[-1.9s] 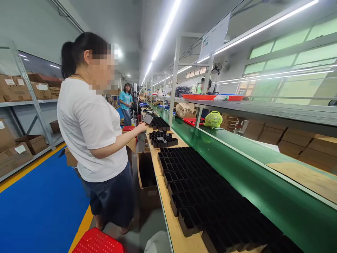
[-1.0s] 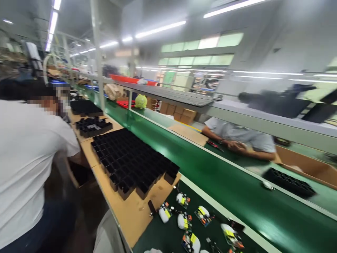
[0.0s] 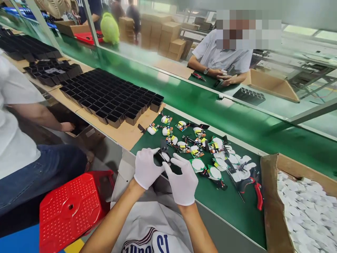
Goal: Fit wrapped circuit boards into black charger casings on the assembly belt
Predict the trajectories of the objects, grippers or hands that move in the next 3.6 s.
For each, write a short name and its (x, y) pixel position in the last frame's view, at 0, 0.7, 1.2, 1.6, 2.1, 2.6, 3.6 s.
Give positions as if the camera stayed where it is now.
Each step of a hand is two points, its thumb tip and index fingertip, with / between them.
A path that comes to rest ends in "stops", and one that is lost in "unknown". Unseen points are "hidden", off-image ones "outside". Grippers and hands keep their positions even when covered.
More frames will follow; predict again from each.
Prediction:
wrapped circuit board with black plug cap: (165, 157) (168, 162) (167, 161) (168, 161) (168, 161) (164, 156) (158, 158)
left hand: (162, 159)/(157, 150) (165, 163)/(161, 160) (164, 163)/(160, 157) (163, 164)/(161, 158) (162, 161)/(160, 154) (160, 163)/(160, 148) (156, 161)/(156, 148)
right hand: (167, 161)/(171, 158) (167, 165)/(169, 159) (169, 163)/(170, 157) (168, 162)/(170, 158) (166, 162)/(170, 160) (163, 160)/(160, 155) (155, 160)/(159, 150)

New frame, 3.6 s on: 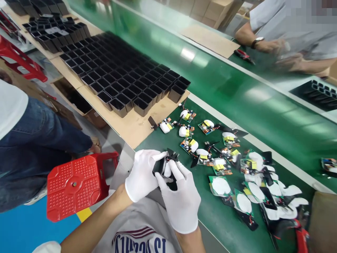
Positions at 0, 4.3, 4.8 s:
black charger casing: (162, 171) (207, 62) (207, 62)
wrapped circuit board with black plug cap: (167, 169) (210, 57) (210, 57)

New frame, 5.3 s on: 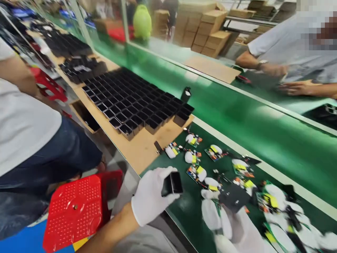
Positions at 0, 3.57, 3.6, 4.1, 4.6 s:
black charger casing: (172, 184) (176, 205) (176, 205) (174, 204) (174, 204)
left hand: (177, 196)/(175, 171) (178, 219)/(190, 189) (178, 219)/(190, 189) (176, 216)/(189, 188) (174, 215)/(188, 188)

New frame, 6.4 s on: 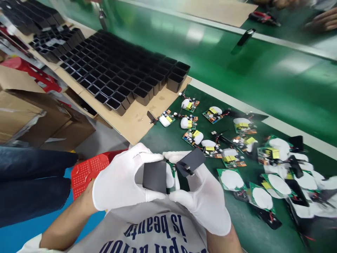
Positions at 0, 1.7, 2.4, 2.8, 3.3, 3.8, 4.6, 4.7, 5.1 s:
black charger casing: (155, 176) (139, 235) (135, 219) (135, 212) (141, 204) (154, 211) (168, 169) (166, 170) (165, 169)
wrapped circuit board with black plug cap: (171, 176) hidden (135, 241) (135, 232) (135, 222) (153, 227) (174, 168) stops
left hand: (165, 193)/(163, 164) (166, 229)/(160, 193) (162, 231)/(157, 185) (163, 226)/(155, 181) (168, 223)/(158, 178) unknown

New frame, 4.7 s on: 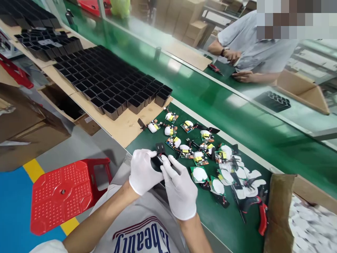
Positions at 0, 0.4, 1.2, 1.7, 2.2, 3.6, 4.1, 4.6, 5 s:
black charger casing: (157, 162) (155, 162) (155, 160) (163, 154) hidden (161, 84) stops
wrapped circuit board with black plug cap: (164, 158) (162, 159) (160, 156) (172, 152) hidden (162, 81) stops
black charger casing: hidden hidden hidden hidden hidden (133, 135) (136, 139) (148, 149) (145, 155)
wrapped circuit board with black plug cap: (154, 126) (154, 126) (154, 126) (154, 126) (154, 126) (156, 117) (151, 127) (154, 138) (150, 148)
left hand: (159, 162)/(157, 157) (156, 164)/(154, 158) (156, 165)/(157, 155) (144, 160)/(147, 149) (148, 158)/(150, 150) (133, 144)/(127, 122) (142, 135)/(130, 134) (154, 153)/(146, 136) (151, 158)/(150, 143)
right hand: (166, 168)/(164, 156) (163, 167)/(160, 157) (163, 164)/(160, 155) (170, 162)/(171, 152) unknown

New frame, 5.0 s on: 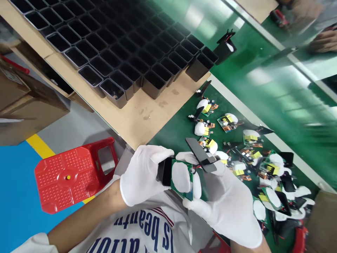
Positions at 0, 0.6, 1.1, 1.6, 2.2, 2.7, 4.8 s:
black charger casing: (166, 171) (170, 176) (170, 176) (169, 174) (169, 173) (172, 167) (244, 82)
wrapped circuit board with black plug cap: (183, 177) (185, 182) (183, 182) (182, 180) (180, 177) (188, 168) (266, 73)
left hand: (174, 174)/(175, 155) (187, 180)/(186, 156) (182, 179)/(185, 157) (182, 179)/(184, 155) (189, 181)/(184, 164) (179, 166)/(180, 162) (179, 175)/(179, 154)
right hand: (177, 199)/(183, 169) (179, 204)/(193, 191) (174, 200)/(186, 191) (173, 195)/(187, 193) (166, 197)/(177, 160) (186, 177)/(194, 164) (258, 62)/(263, 63)

